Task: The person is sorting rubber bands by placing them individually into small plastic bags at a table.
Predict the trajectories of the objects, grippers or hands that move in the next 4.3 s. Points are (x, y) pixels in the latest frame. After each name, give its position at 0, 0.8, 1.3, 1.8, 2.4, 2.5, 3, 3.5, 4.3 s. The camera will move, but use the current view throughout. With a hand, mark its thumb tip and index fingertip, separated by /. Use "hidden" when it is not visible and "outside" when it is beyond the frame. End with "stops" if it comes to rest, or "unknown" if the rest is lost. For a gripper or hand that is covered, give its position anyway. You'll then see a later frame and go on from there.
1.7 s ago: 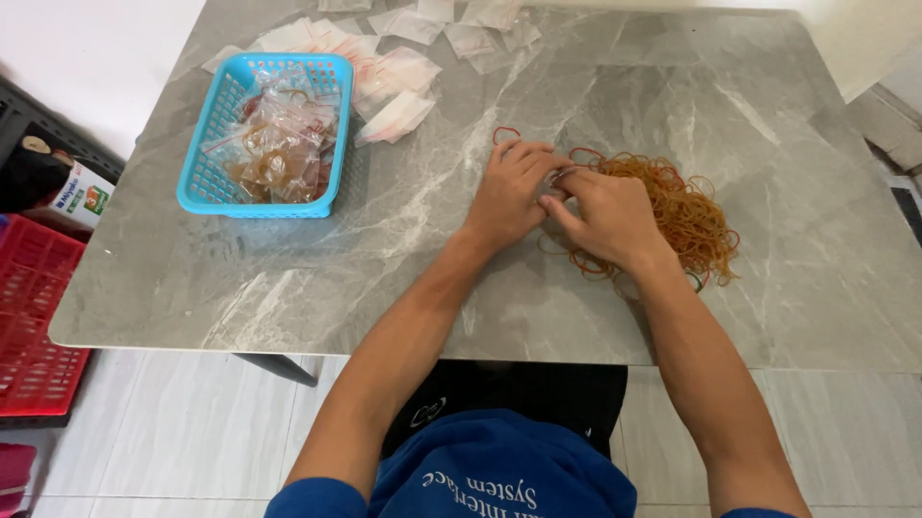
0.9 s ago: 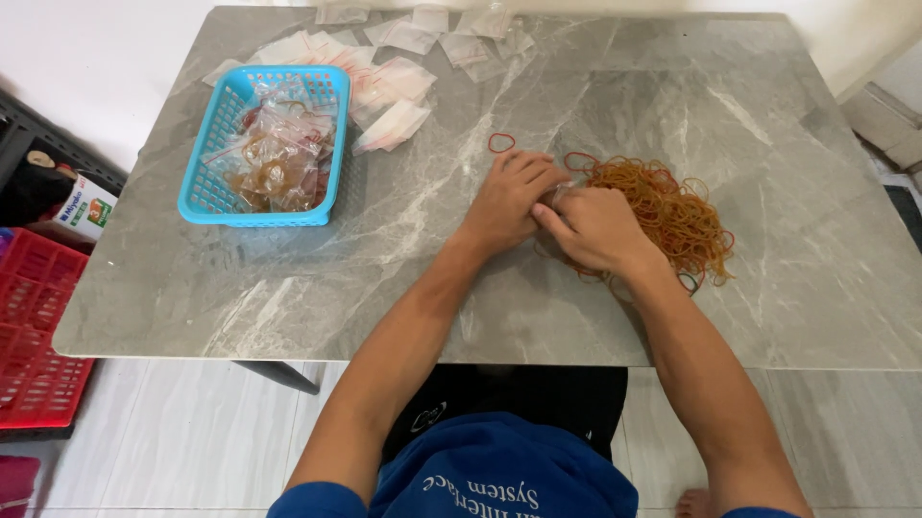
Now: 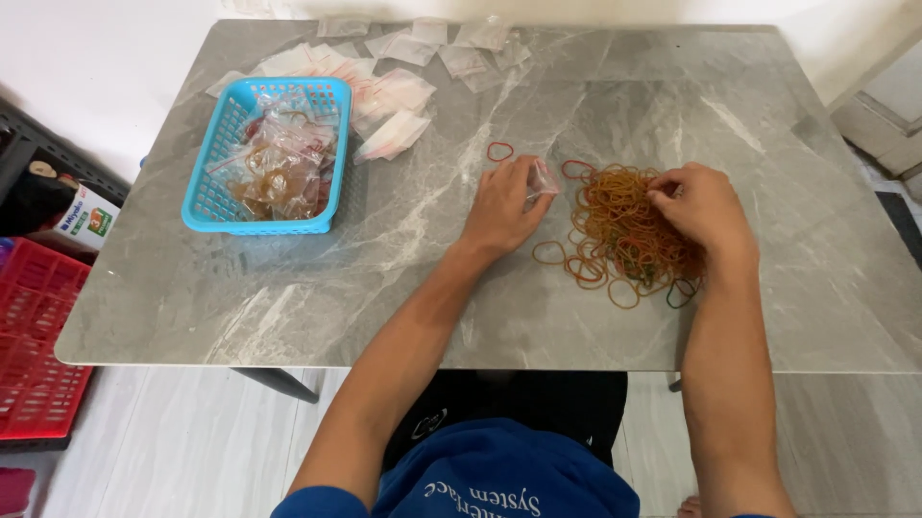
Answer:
red rubber band: (578, 170) (578, 170) (578, 170) (578, 170) (578, 170) (578, 170) (578, 170) (577, 167) (532, 170)
red rubber band: (651, 184) (615, 153) (557, 187) hidden hidden hidden hidden hidden hidden
left hand: (550, 193)/(540, 179) (556, 201)/(546, 173) (558, 208)/(556, 178) (552, 212)/(558, 183) (557, 203)/(551, 175) (555, 204)/(554, 173) (532, 185)/(526, 162) (527, 183)/(522, 162) (552, 206)/(554, 176)
right hand: (655, 194)/(649, 191) (624, 156)/(624, 154) (558, 198)/(557, 186) (542, 205)/(550, 211) (566, 193)/(558, 187) (561, 199)/(553, 191) (603, 168)/(599, 160) (586, 167)/(589, 167) (548, 190)/(549, 181)

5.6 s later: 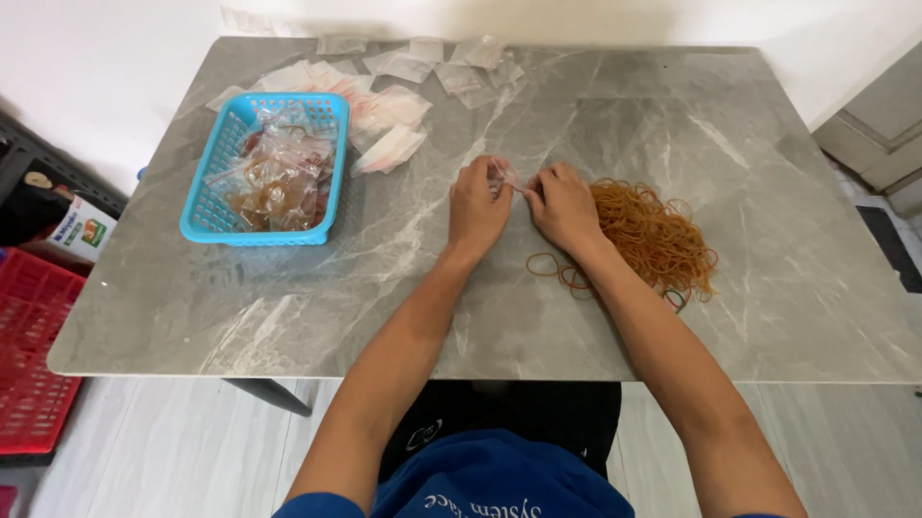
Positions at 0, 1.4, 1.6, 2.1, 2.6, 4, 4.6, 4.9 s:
small clear zip bag: (507, 177) (548, 195) (542, 195) (540, 184) (540, 189) (550, 198) (454, 150) (450, 153)
left hand: (508, 186)/(502, 169) (544, 226)/(549, 186) (556, 220)/(542, 185) (548, 197)/(539, 185) (549, 195)/(539, 181) (554, 229)/(558, 178) (464, 149)/(458, 142) (462, 153)/(451, 146)
right hand: (526, 193)/(535, 192) (534, 208)/(534, 223) (552, 194)/(545, 203) (570, 180)/(565, 167) (567, 174)/(547, 170) (545, 197)/(541, 200) (514, 187)/(518, 162) (490, 165)/(497, 165)

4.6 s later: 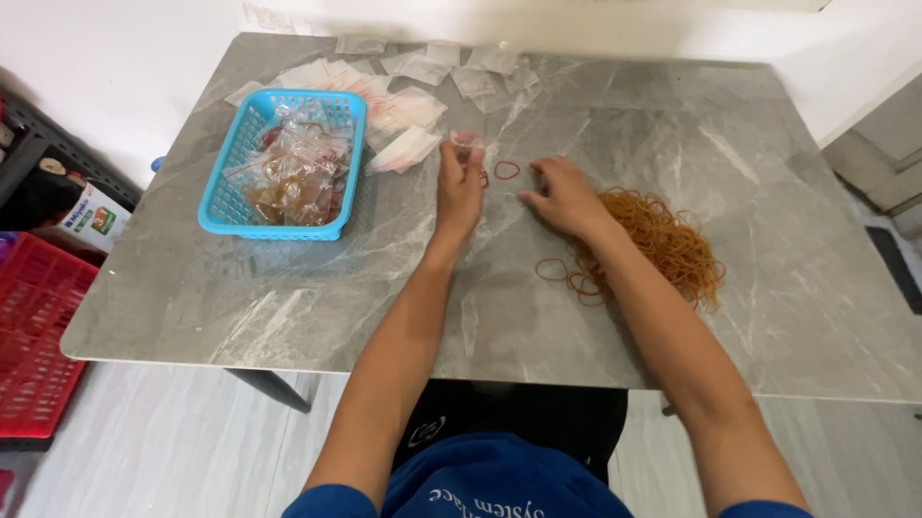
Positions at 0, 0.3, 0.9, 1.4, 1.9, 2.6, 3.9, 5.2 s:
small clear zip bag: (468, 151) (465, 154) (506, 165) (514, 169) (522, 172) (522, 180) (529, 187) (544, 198)
red rubber band: (506, 170) (499, 168) (537, 150) hidden hidden hidden hidden hidden
red rubber band: hidden hidden hidden hidden (585, 282) (584, 278) (579, 214) hidden
left hand: (479, 151)/(473, 143) (476, 155)/(466, 147) (528, 176)/(505, 164) (522, 184)/(514, 165) (535, 187)/(517, 167) (540, 188)/(518, 184) (545, 198)/(523, 184) (550, 219)/(548, 190)
right hand: (526, 190)/(531, 166) (502, 168)/(509, 168) (537, 136)/(534, 131) (491, 172)/(517, 202) (557, 134)/(550, 152) (576, 270)/(574, 269) (579, 207)/(580, 198) (547, 186)/(563, 226)

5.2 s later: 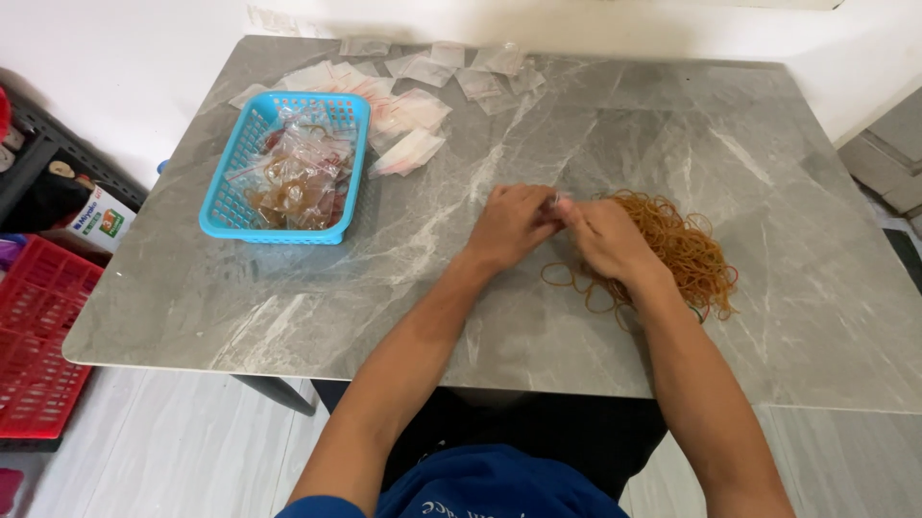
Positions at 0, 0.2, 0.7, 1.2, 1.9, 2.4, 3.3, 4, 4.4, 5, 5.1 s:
small clear zip bag: (553, 206) (549, 199) (540, 183) (530, 182) (539, 185) (550, 197) (561, 202) (553, 200) (551, 199) (555, 209) (556, 205)
red rubber band: hidden hidden hidden (683, 215) (691, 179) (565, 180) hidden hidden hidden hidden hidden
left hand: (560, 227)/(558, 197) (559, 231)/(564, 201) (551, 200)/(535, 179) (546, 191)/(530, 193) (552, 195)/(532, 187) (560, 216)/(550, 190) (568, 225)/(568, 194) (565, 211)/(556, 195) (566, 215)/(559, 187) (560, 198)/(558, 187) (562, 203)/(556, 184)
right hand: (557, 195)/(573, 236) (557, 188)/(578, 239) (596, 172)/(590, 164) (683, 218)/(684, 223) (697, 168)/(704, 160) (558, 198)/(560, 184) (552, 207)/(562, 239) (585, 183)/(586, 183) (568, 204)/(566, 191) (583, 195)/(583, 187) (585, 194)/(584, 185)

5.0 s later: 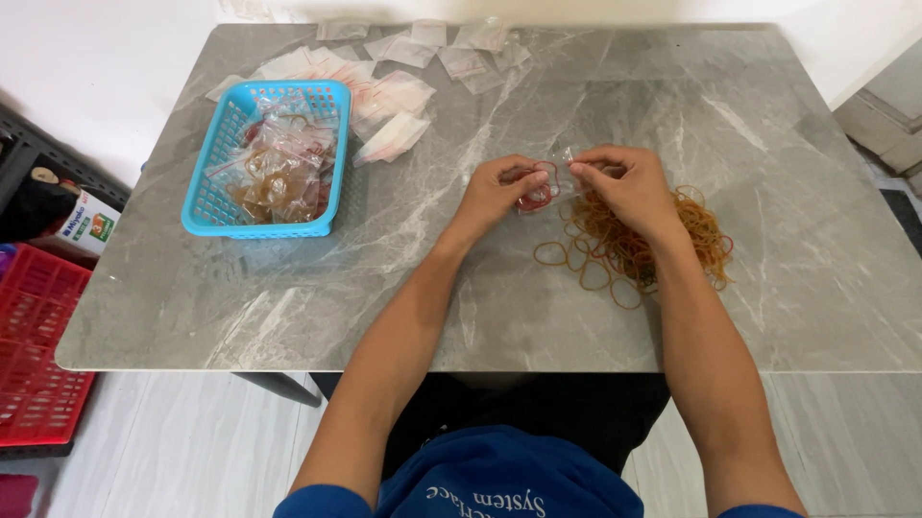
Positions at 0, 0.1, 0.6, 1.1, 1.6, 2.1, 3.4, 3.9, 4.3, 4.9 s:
small clear zip bag: (543, 186) (544, 182) (532, 172) (530, 172) (530, 170) (530, 172) (554, 179) (550, 176) (545, 189) (551, 192)
left hand: (548, 175)/(545, 163) (550, 179)/(543, 161) (542, 189)/(533, 150) (538, 185)/(531, 151) (537, 185)/(530, 150) (538, 187)/(531, 153) (549, 202)/(554, 165) (550, 200)/(553, 165) (566, 204)/(552, 152) (552, 178)/(547, 168)
right hand: (570, 170)/(570, 162) (573, 169)/(571, 159) (587, 171)/(588, 165) (592, 196)/(600, 198) (593, 194)/(594, 192) (592, 178)/(602, 184) (542, 188)/(562, 213) (541, 180)/(551, 215) (565, 169)/(566, 162) (561, 162)/(565, 160)

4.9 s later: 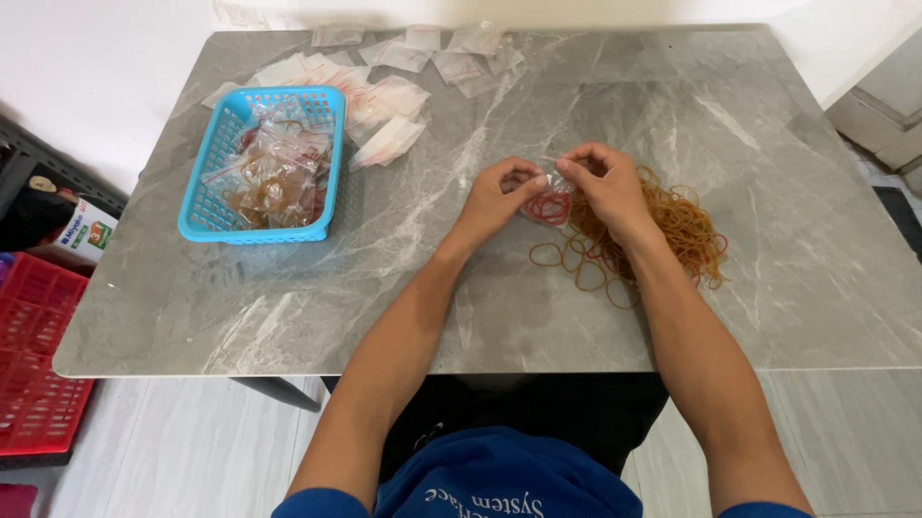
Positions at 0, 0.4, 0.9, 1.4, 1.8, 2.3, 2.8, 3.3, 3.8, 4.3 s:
small clear zip bag: (547, 194) (544, 202) (540, 205) (540, 205) (541, 202) (535, 201) (535, 184) (543, 192) (341, 151) (298, 165)
left hand: (549, 180)/(543, 170) (544, 176)/(545, 175) (539, 169)/(545, 182) (534, 167)/(535, 172) (536, 169)/(534, 170) (537, 170)/(533, 167) (533, 167)/(536, 166) (536, 167)/(532, 165) (326, 109)/(319, 108) (327, 198)/(316, 169)
right hand: (557, 164)/(561, 162) (543, 170)/(546, 167) (543, 172)/(545, 176) (549, 168)/(552, 176) (547, 168)/(549, 172) (546, 170)/(548, 177) (545, 165)/(540, 188) (559, 155)/(546, 185) (501, 206)/(502, 213) (500, 220)/(495, 209)

